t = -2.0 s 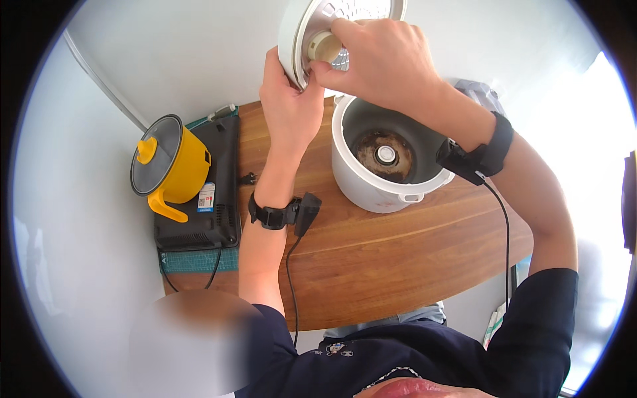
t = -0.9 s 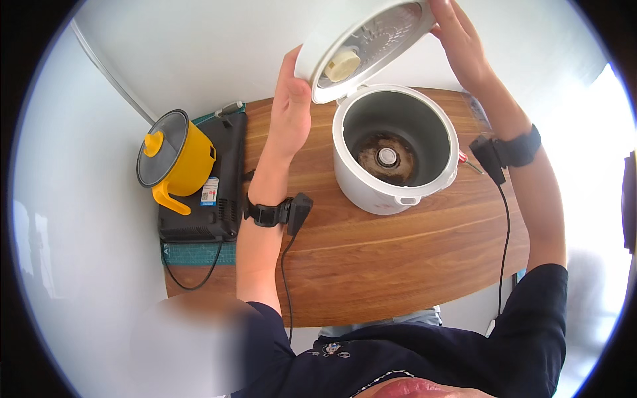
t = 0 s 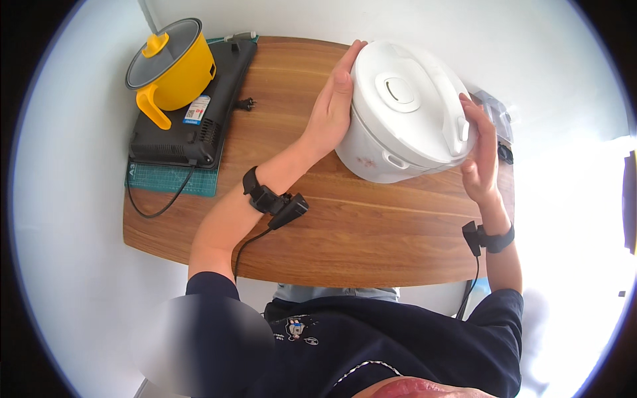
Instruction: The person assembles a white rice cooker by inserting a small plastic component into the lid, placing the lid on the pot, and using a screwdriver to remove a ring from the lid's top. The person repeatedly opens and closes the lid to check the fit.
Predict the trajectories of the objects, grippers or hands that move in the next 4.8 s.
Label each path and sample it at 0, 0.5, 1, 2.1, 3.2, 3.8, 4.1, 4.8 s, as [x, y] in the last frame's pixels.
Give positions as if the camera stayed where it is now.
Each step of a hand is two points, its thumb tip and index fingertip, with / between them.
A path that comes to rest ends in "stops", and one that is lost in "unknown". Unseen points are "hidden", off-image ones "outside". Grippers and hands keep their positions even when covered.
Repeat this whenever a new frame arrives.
white plastic outer lid: [413, 99] [410, 102] [408, 102] [441, 106] [455, 39] [432, 22] [429, 17] [429, 17]
metal inner lid with white rim: hidden hidden hidden hidden [461, 43] [434, 26] [432, 19] [432, 19]
small cream plastic steam valve: hidden hidden hidden hidden [454, 53] [464, 30] stops
white rice cooker body: [390, 151] [389, 152] [387, 153] [407, 159] [429, 149] stops
left hand: [344, 71]/[360, 45] [353, 91]/[364, 56] [354, 93]/[365, 57] [408, 121]/[427, 68] [411, 2]/outside [264, 27]/[265, 27] stops
right hand: [465, 163]/[470, 103] [435, 80]/[434, 59] [433, 81]/[432, 58] [441, 52]/[431, 55] [497, 90]/[482, 61] [466, 90]/[466, 64] [464, 100]/[459, 83] [465, 115]/[458, 101]

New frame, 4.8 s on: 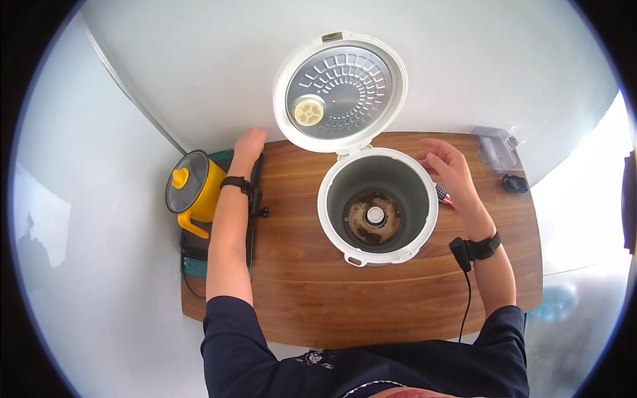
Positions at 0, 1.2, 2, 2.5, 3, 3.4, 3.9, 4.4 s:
white plastic outer lid: [340, 91] [340, 91] [354, 84] [355, 92] [352, 94] [351, 93] [349, 83] [346, 102]
metal inner lid with white rim: [339, 94] [339, 94] [353, 87] [353, 95] [351, 97] [349, 96] [357, 126] [374, 184]
small cream plastic steam valve: [309, 111] [309, 111] [309, 111] [309, 111] [309, 111] [309, 111] [323, 143] [336, 184]
gray-handled screwdriver: hidden [369, 90] [258, 39] [323, 42] [432, 70] [390, 66] [419, 117] [446, 225]
left hand: [259, 137]/[261, 137] [291, 59]/[278, 34] [320, 51]/[320, 23] [323, 64]/[325, 27] [321, 70]/[317, 31] [331, 81]/[318, 35] [325, 80]/[326, 54] [304, 71]/[308, 56]
right hand: [429, 154]/[422, 143] [410, 73]/[402, 60] outside outside outside [378, 58]/[374, 43] [405, 103]/[406, 90] [429, 214]/[421, 199]

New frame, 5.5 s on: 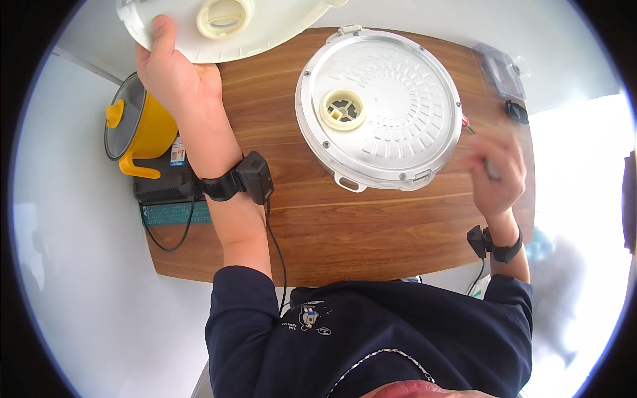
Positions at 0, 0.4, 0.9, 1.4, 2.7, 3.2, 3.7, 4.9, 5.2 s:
white plastic outer lid: [234, 18] [233, 25] [234, 26] [240, 22] [238, 32] [230, 27] [232, 14] [224, 16] [222, 33]
small cream plastic steam valve: [342, 109] [342, 109] [342, 109] [342, 109] [371, 75] [438, 23] [439, 33] [357, 60] [342, 90]
gray-handled screwdriver: [492, 169] [452, 192] [447, 190] [439, 187] stops
left hand: [162, 20]/[153, 10] [174, 28]/[173, 16] [171, 25]/[169, 11] [173, 24]/[165, 13] [169, 17]/[176, 1] [170, 23]/[163, 12] [178, 23]/[171, 10] [173, 23]/[165, 10] [169, 23]/[168, 5]
right hand: [460, 150]/[467, 137] [429, 137]/[444, 111] [427, 138]/[436, 113] [481, 133]/[483, 113] [377, 79]/[366, 55] [470, 14]/[435, 20] [463, 35]/[439, 26] [358, 45]/[352, 42] [350, 92]/[340, 63]

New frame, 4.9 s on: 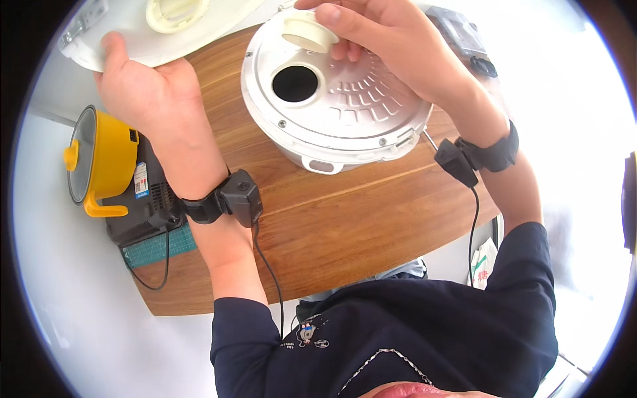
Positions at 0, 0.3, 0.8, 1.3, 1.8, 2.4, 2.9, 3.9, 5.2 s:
white plastic outer lid: [164, 20] [164, 39] [211, 34] [234, 25] outside outside outside outside [237, 7]
small cream plastic steam valve: [310, 32] [303, 64] [310, 78] [312, 79] [309, 80] [307, 81] [307, 78] outside [303, 79]
left hand: [113, 36]/[107, 27] [110, 37]/[110, 22] [114, 23]/[115, 5] [119, 12]/[118, 0] [119, 14]/[117, 2] [115, 16]/[120, 2] [122, 8]/outside [131, 10]/outside [126, 17]/outside
right hand: [308, 10]/[302, 14] [308, 58]/[292, 34] [320, 97]/[296, 60] [324, 101]/[294, 61] [324, 105]/[290, 58] [329, 103]/[290, 57] [332, 98]/[298, 51] outside [332, 97]/[324, 74]

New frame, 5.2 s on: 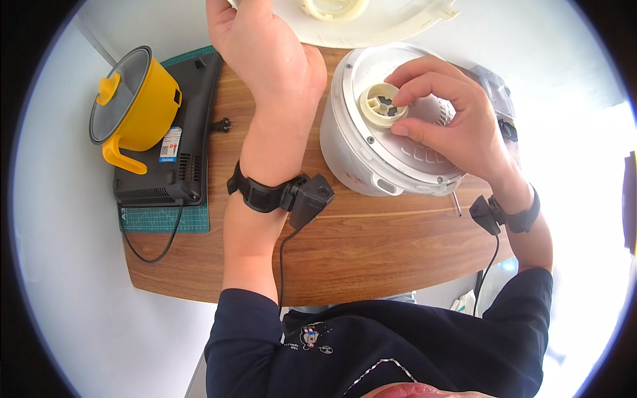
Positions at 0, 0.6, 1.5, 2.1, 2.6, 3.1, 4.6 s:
white plastic outer lid: [353, 18] [357, 18] [359, 16] [403, 16] [446, 17] [438, 18] [453, 17]
right hand: [400, 128]/[402, 107] [399, 134]/[389, 97] [423, 107]/[419, 53] unknown

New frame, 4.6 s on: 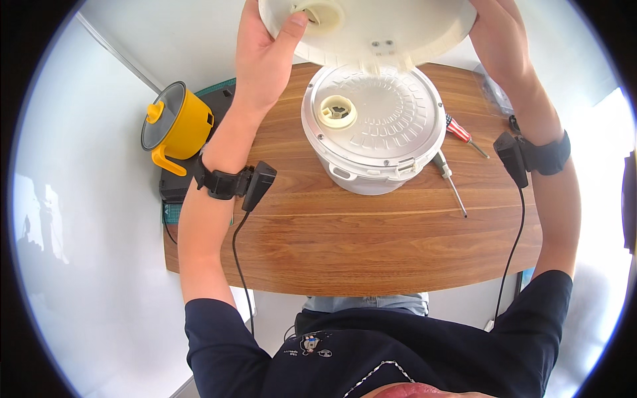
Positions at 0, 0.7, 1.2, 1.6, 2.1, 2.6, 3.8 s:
white plastic outer lid: [368, 25] [378, 34] [380, 36] [379, 32] [383, 30] [385, 26] [371, 28]
left hand: [299, 9]/outside [345, 15]/outside [347, 28]/outside [347, 9]/outside outside outside outside
right hand: outside outside outside outside outside outside [486, 7]/outside

